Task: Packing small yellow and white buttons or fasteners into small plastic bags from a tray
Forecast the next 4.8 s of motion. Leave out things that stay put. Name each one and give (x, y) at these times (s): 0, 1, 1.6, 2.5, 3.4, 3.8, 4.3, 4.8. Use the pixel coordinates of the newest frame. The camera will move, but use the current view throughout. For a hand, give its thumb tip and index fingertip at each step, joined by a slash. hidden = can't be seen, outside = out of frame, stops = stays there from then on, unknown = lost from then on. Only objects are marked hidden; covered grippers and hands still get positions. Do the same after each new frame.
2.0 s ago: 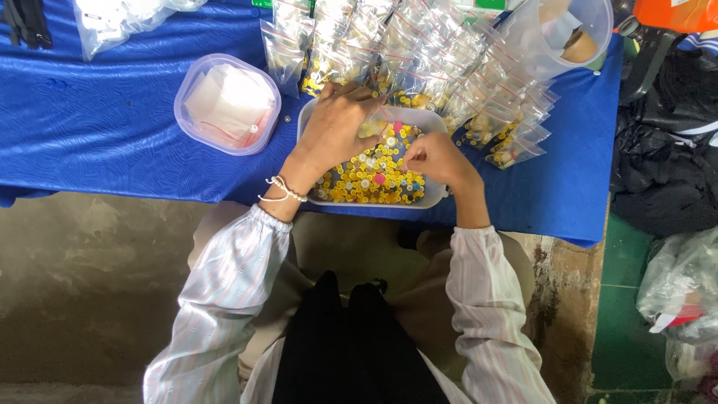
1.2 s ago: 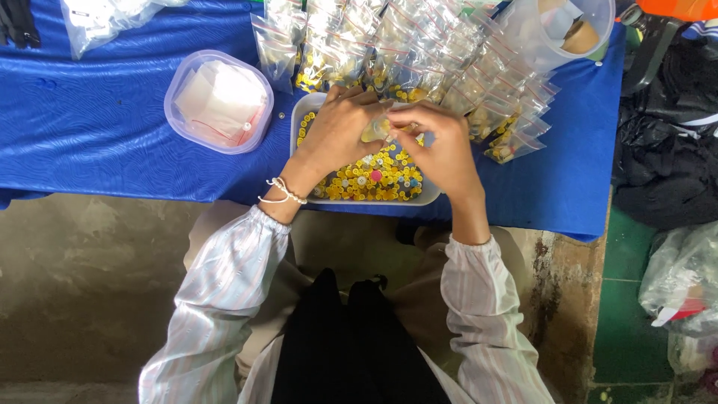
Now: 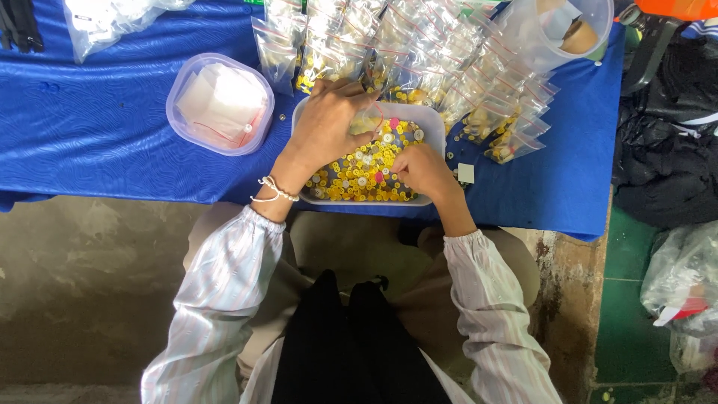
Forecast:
small clear zip bag with red seal: (366, 119) (366, 118) (368, 120) (367, 121) (374, 132) (366, 118) stops
left hand: (369, 134)/(380, 100) (368, 133)/(380, 102) (368, 135)/(380, 101) (367, 134)/(378, 100) (378, 146)/(385, 120) (367, 132)/(379, 98) stops
right hand: (399, 173)/(397, 171) (409, 171)/(414, 175) (390, 174)/(398, 177) (393, 176)/(394, 175) (384, 131)/(382, 125) (383, 182)/(374, 185) (375, 169)/(374, 179) (372, 184)/(374, 183)

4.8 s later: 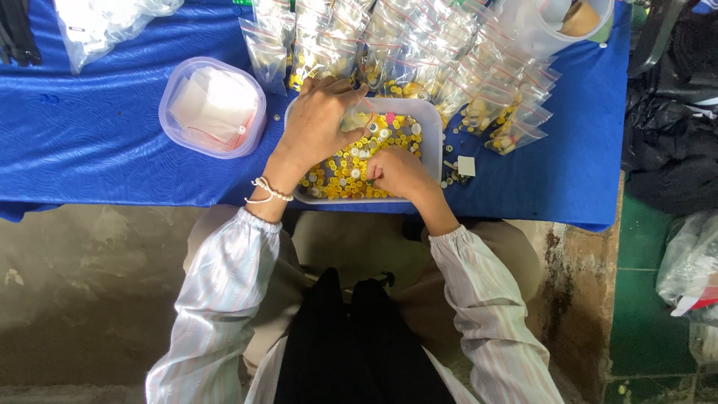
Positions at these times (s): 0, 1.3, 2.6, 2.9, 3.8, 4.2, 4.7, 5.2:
left hand: (360, 131)/(366, 96) (359, 130)/(365, 99) (359, 130)/(368, 95) (358, 130)/(369, 95) (371, 131)/(377, 103) (359, 121)/(366, 82) stops
right hand: (370, 180)/(371, 179) (361, 167)/(361, 162) (375, 175)/(375, 172) (374, 177)/(372, 175) (384, 104)/(384, 96) (380, 160)/(374, 166) (386, 148)/(373, 154) (398, 144)/(398, 157)

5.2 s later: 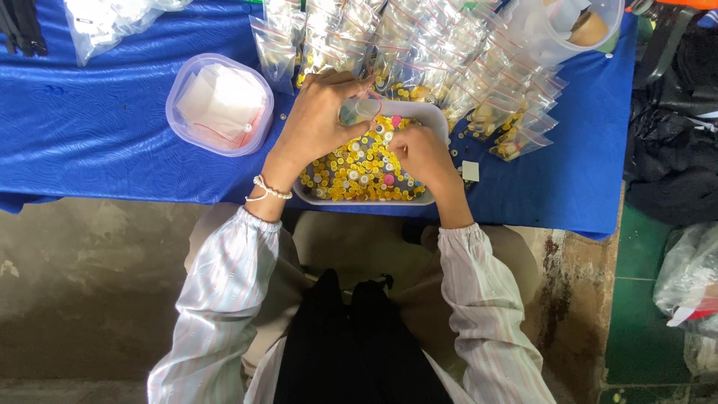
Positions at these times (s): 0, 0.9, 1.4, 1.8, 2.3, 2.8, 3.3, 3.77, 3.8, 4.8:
small clear zip bag with red seal: (359, 110) (358, 111) (359, 112) (367, 117) (331, 73) (339, 71) (338, 69) (339, 102) (344, 106) (344, 100)
left hand: (372, 125)/(375, 80) (369, 126)/(372, 83) (368, 130)/(372, 86) (374, 130)/(379, 94) (344, 82)/(331, 32) (351, 86)/(340, 40) (350, 94)/(338, 43) (352, 121)/(355, 81) (355, 125)/(359, 87) (356, 117)/(355, 68)
right hand: (403, 147)/(403, 160) (391, 158)/(394, 163) (396, 128)/(391, 136) (382, 112)/(379, 105) (343, 183)/(324, 166) (371, 138)/(367, 131) (351, 129)/(357, 133) (388, 94)/(381, 95) (388, 91)/(382, 94) (415, 147)/(405, 133)

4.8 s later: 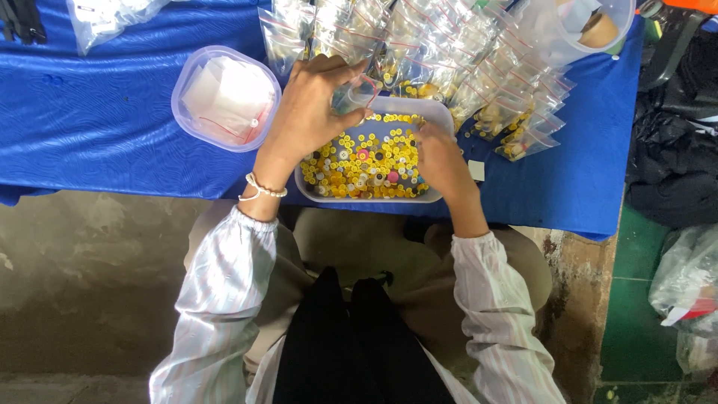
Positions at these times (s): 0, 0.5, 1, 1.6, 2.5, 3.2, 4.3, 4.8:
small clear zip bag with red seal: (355, 97) (357, 97) (355, 96) (355, 93) (192, 50) (202, 50) (252, 64) (324, 78)
clear rectangular tray of buttons: (374, 148) (374, 148) (374, 148) (374, 148) (379, 156) (374, 176) (392, 168) (381, 159)
left hand: (366, 115)/(367, 65) (366, 114)/(370, 68) (367, 116)/(370, 67) (367, 112)/(370, 61) (205, 51)/(176, 17) (212, 49)/(194, 33) (274, 75)/(246, 21) (337, 98)/(326, 39)
right hand: (421, 145)/(411, 131) (431, 141)/(428, 143) (421, 165)/(420, 183) (359, 163)/(350, 161) (443, 200)/(438, 184) (460, 209)/(461, 182) (465, 188)/(462, 173) (443, 175)/(454, 163)

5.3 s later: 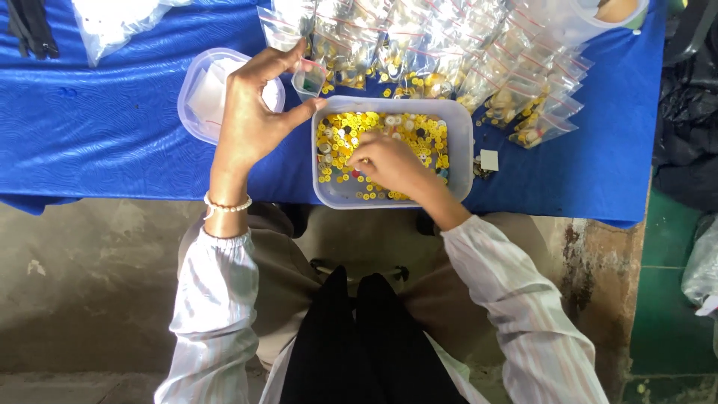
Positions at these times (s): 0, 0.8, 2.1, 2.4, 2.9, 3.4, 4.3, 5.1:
small clear zip bag with red seal: (309, 77) (330, 94) (334, 88) (335, 90) (351, 112) (320, 78) (324, 83) (334, 89)
left hand: (325, 99)/(316, 68) (340, 110)/(336, 79) (342, 112)/(339, 55) (343, 114)/(342, 62) (362, 127)/(368, 93) (333, 97)/(320, 41) (336, 102)/(328, 46) (348, 110)/(343, 69)
right hand: (355, 167)/(352, 169) (359, 132)/(353, 138) (356, 176)/(355, 176) (359, 178)/(357, 177) (373, 105)/(368, 96) (325, 158)/(326, 161) (356, 135)/(356, 128) (380, 146)/(380, 135)

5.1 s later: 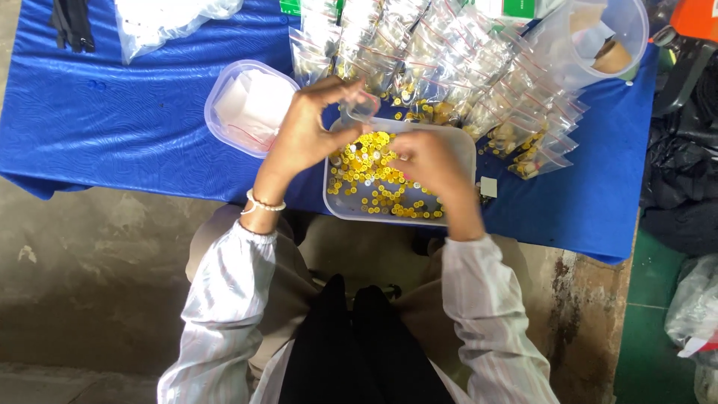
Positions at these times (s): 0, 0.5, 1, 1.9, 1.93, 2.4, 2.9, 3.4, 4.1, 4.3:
small clear zip bag with red seal: (359, 108) (352, 109) (362, 129) (344, 101) (344, 100) (356, 119) (349, 100) (349, 102) stops
left hand: (369, 127)/(369, 90) (358, 129)/(360, 85) (370, 143)/(381, 110) (355, 119)/(355, 68) (356, 119)/(354, 68) (372, 134)/(375, 95) (363, 120)/(357, 67) (355, 119)/(358, 73) (360, 120)/(360, 72) (364, 122)/(361, 74)
right hand: (391, 163)/(393, 154) (363, 151)/(363, 148) (384, 119)/(379, 116) (354, 142)/(358, 154) (353, 143)/(359, 154) (404, 100)/(404, 99) (358, 146)/(343, 135) (366, 136)/(369, 146) (357, 154)/(358, 154) (355, 153)/(359, 160)

